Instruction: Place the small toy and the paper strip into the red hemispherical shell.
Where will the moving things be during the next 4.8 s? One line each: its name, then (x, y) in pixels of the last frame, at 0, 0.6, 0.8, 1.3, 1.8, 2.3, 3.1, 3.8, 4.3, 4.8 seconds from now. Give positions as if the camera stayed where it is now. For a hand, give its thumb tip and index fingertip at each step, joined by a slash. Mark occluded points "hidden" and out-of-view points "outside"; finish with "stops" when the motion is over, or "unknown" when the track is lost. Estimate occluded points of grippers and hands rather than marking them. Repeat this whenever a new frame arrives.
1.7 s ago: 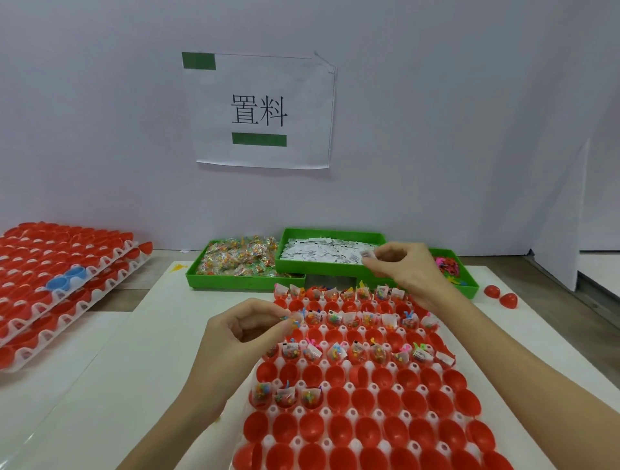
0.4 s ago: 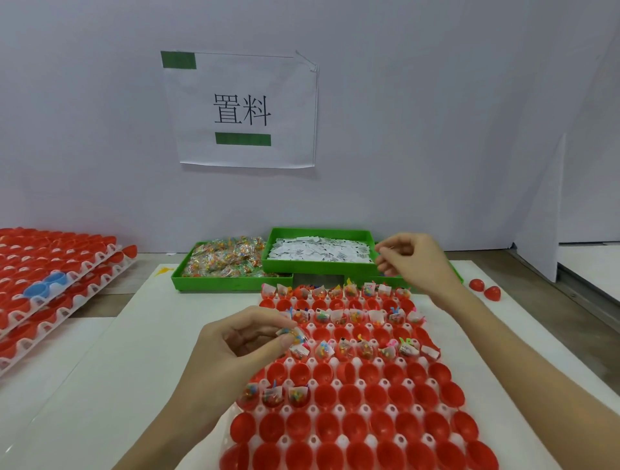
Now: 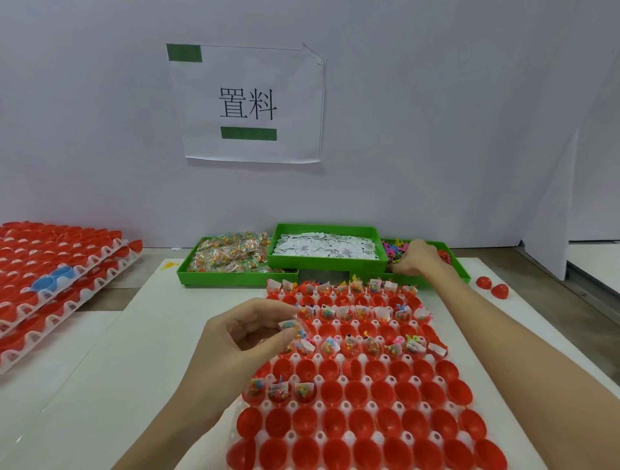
small clear packet of colorful pieces: (293, 328) (290, 329) (290, 329) (291, 331) (295, 332) (314, 351) (332, 367) (331, 393) stops
folded white paper strip: (289, 324) (286, 325) (287, 325) (288, 328) (291, 329) (314, 348) (331, 362) hidden hidden (331, 388)
small blue plastic toy: hidden hidden (401, 260) (406, 251) (366, 275) (324, 336) (335, 356) (336, 385) (336, 383) (333, 381)
left hand: (296, 333)/(296, 310) (292, 332)/(295, 318) (293, 334)/(294, 318) (294, 335)/(297, 322) (299, 340)/(299, 325) (314, 358)/(312, 334) (326, 369)/(330, 342) (325, 395)/(332, 382) (329, 397)/(328, 390) (309, 340)/(314, 356)
right hand: (384, 267)/(405, 265) (390, 268)/(396, 265) (400, 271)/(403, 263) (417, 256)/(411, 256) (370, 273)/(363, 265) (327, 340)/(325, 337) (339, 365)/(335, 357) (337, 392)/(335, 388) (342, 388)/(335, 382) (336, 350)/(335, 361)

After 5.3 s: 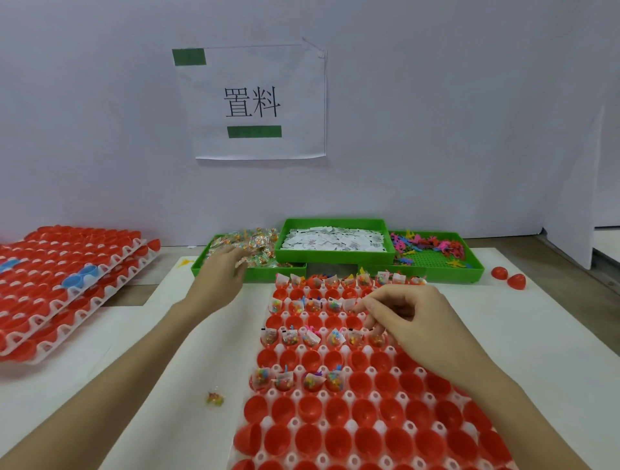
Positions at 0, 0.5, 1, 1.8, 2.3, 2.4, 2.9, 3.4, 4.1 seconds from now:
small clear packet of colorful pieces: hidden (251, 262) (268, 266) (277, 292) (280, 289) (279, 293) (308, 310) (314, 317) (313, 316)
folded white paper strip: hidden hidden hidden (375, 244) (384, 226) (389, 225) (329, 302) (314, 312) (313, 314)
left hand: (242, 262)/(247, 255) (242, 267)/(246, 269) (267, 278)/(267, 261) (276, 298)/(281, 293) (277, 297)/(283, 285) (276, 296)/(281, 290) (303, 319)/(308, 306) (310, 322)/(310, 299) (308, 327)/(308, 310)
right hand: (366, 300)/(358, 313) (382, 287)/(371, 300) (393, 278)/(379, 275) (375, 248)/(377, 247) (387, 217)/(385, 218) (394, 218)/(391, 216) (339, 302)/(338, 299) (322, 314)/(316, 308) (318, 323)/(314, 316)

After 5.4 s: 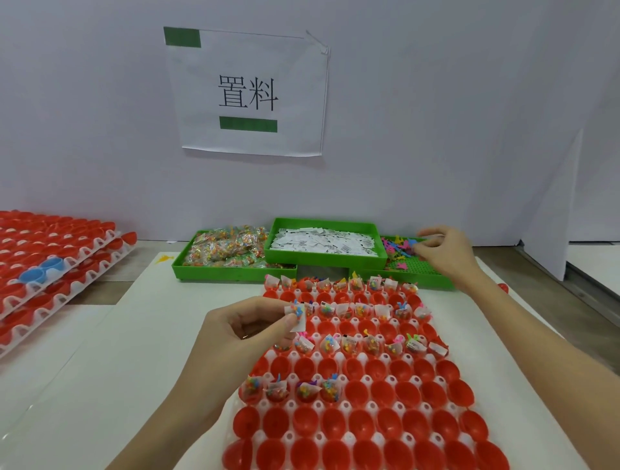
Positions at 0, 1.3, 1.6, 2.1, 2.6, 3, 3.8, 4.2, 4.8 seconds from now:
small clear packet of colorful pieces: (295, 315) (355, 377) (355, 385) (358, 392) stops
folded white paper strip: (296, 318) (356, 383) (355, 390) stops
small light blue plastic toy: (413, 243) (357, 364) (354, 374) (359, 389) hidden hidden hidden hidden hidden
small clear packet of colorful pieces: hidden hidden hidden hidden hidden hidden (229, 260) (223, 243) (269, 293)
left hand: (292, 317)/(295, 309) (357, 380)/(355, 369) (352, 396)/(347, 387) (349, 399)/(350, 394) (362, 388)/(359, 390) (261, 269)/(264, 265) (225, 267)/(233, 266) (222, 256)/(217, 243) (266, 299)/(272, 290)
right hand: (415, 246)/(416, 240) (357, 371)/(358, 368) (357, 383)/(356, 375) (356, 386)/(352, 388) (356, 370)/(355, 377) (370, 310)/(364, 328) (390, 290)/(379, 303) (394, 287)/(385, 300) (374, 249)/(362, 240)

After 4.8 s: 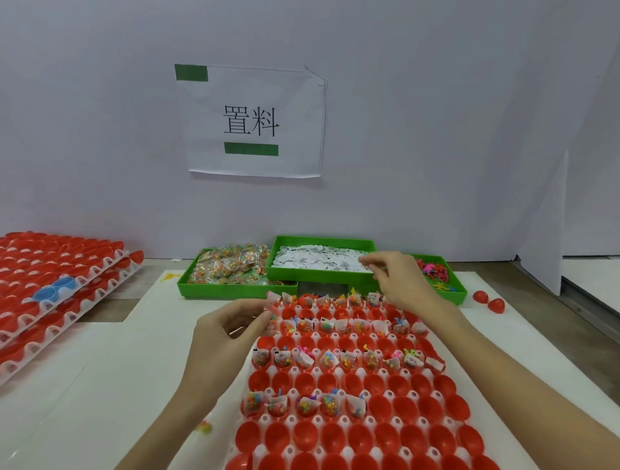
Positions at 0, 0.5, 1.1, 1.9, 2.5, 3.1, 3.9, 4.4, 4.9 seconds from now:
small clear packet of colorful pieces: (270, 309) (269, 314) (277, 320) (320, 336) (310, 310) (300, 311) (335, 337) (345, 343) (379, 377)
folded white paper strip: hidden (343, 266) (355, 256) (322, 336) (310, 309) (300, 310) (335, 335) (345, 341) (379, 376)
small yellow plastic toy: hidden hidden hidden hidden hidden hidden (334, 319) (343, 335) (379, 371)
left hand: (267, 316)/(273, 306) (264, 320)/(268, 311) (273, 325)/(276, 315) (315, 339)/(320, 321) (304, 313)/(306, 306) (295, 315)/(299, 307) (331, 335)/(334, 324) (344, 347)/(337, 334) (375, 378)/(380, 372)
right hand: (371, 266)/(360, 257) (339, 267)/(346, 265) (348, 260)/(352, 258) (324, 343)/(321, 340) (415, 272)/(405, 270) (400, 278)/(402, 277) (343, 324)/(336, 323) (353, 354)/(346, 338) (381, 384)/(378, 374)

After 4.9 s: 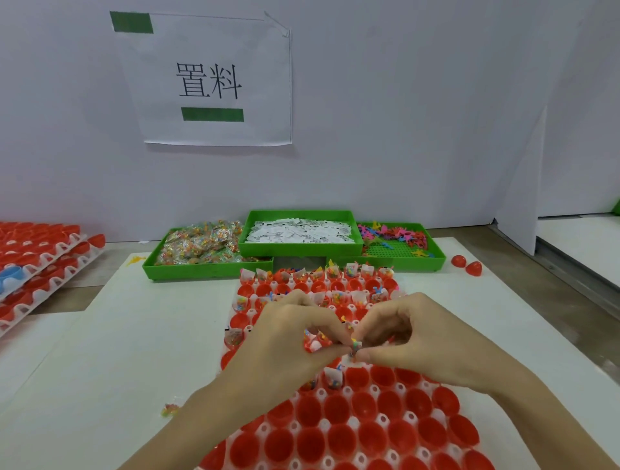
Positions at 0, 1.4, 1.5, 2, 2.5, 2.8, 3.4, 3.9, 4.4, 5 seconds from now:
small clear packet of colorful pieces: (355, 348) (351, 380) stops
folded white paper strip: (355, 347) hidden hidden (354, 374) stops
small yellow plastic toy: (355, 342) hidden hidden (353, 366) stops
small clear packet of colorful pieces: hidden hidden hidden hidden (198, 255) (197, 250) (225, 267) (240, 286) (248, 288) (277, 300)
folded white paper strip: hidden hidden hidden hidden hidden hidden hidden (323, 228) (329, 219) (284, 296)
left hand: (349, 350)/(354, 343) (351, 358)/(354, 372) (357, 360)/(357, 370) (277, 274)/(286, 275) (180, 268)/(195, 263) (184, 257)/(195, 250) (227, 277)/(224, 256) (239, 294)/(241, 277) (245, 297)/(244, 280) (271, 304)/(271, 291)
right hand: (356, 355)/(353, 345) (360, 379)/(358, 373) (357, 380)/(359, 371) (358, 311)/(359, 323) (368, 293)/(361, 303) (374, 290)/(363, 298) (339, 225)/(333, 224) (326, 227)/(327, 234) (329, 224)/(334, 228) (282, 304)/(283, 305)

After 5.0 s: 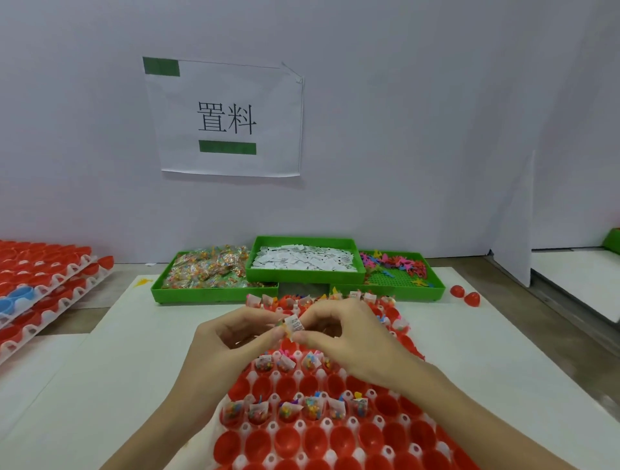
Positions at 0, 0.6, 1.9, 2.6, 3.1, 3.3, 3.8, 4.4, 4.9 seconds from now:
small clear packet of colorful pieces: (288, 328) (275, 325) (308, 351) (352, 357) (395, 395) (395, 398) (391, 404) stops
folded white paper strip: (294, 324) (282, 319) (310, 349) (354, 355) (395, 392) (394, 396) hidden hidden (389, 404)
small teal plastic toy: hidden (390, 263) (310, 333) (354, 339) (394, 387) (393, 392) hidden hidden hidden
left hand: (282, 332)/(282, 318) (270, 330)/(271, 314) (308, 354)/(305, 337) (350, 358)/(349, 340) (397, 399)/(389, 387) (396, 402)/(388, 395) (391, 393)/(391, 390) (381, 386)/(381, 386) (244, 267)/(244, 270)
right hand: (292, 332)/(292, 333) (396, 268)/(393, 263) (314, 351)/(309, 336) (362, 347)/(354, 345) (398, 400)/(389, 386) (399, 403)/(393, 393) (393, 395)/(383, 396) (390, 407)/(387, 398) (382, 328)/(376, 342)

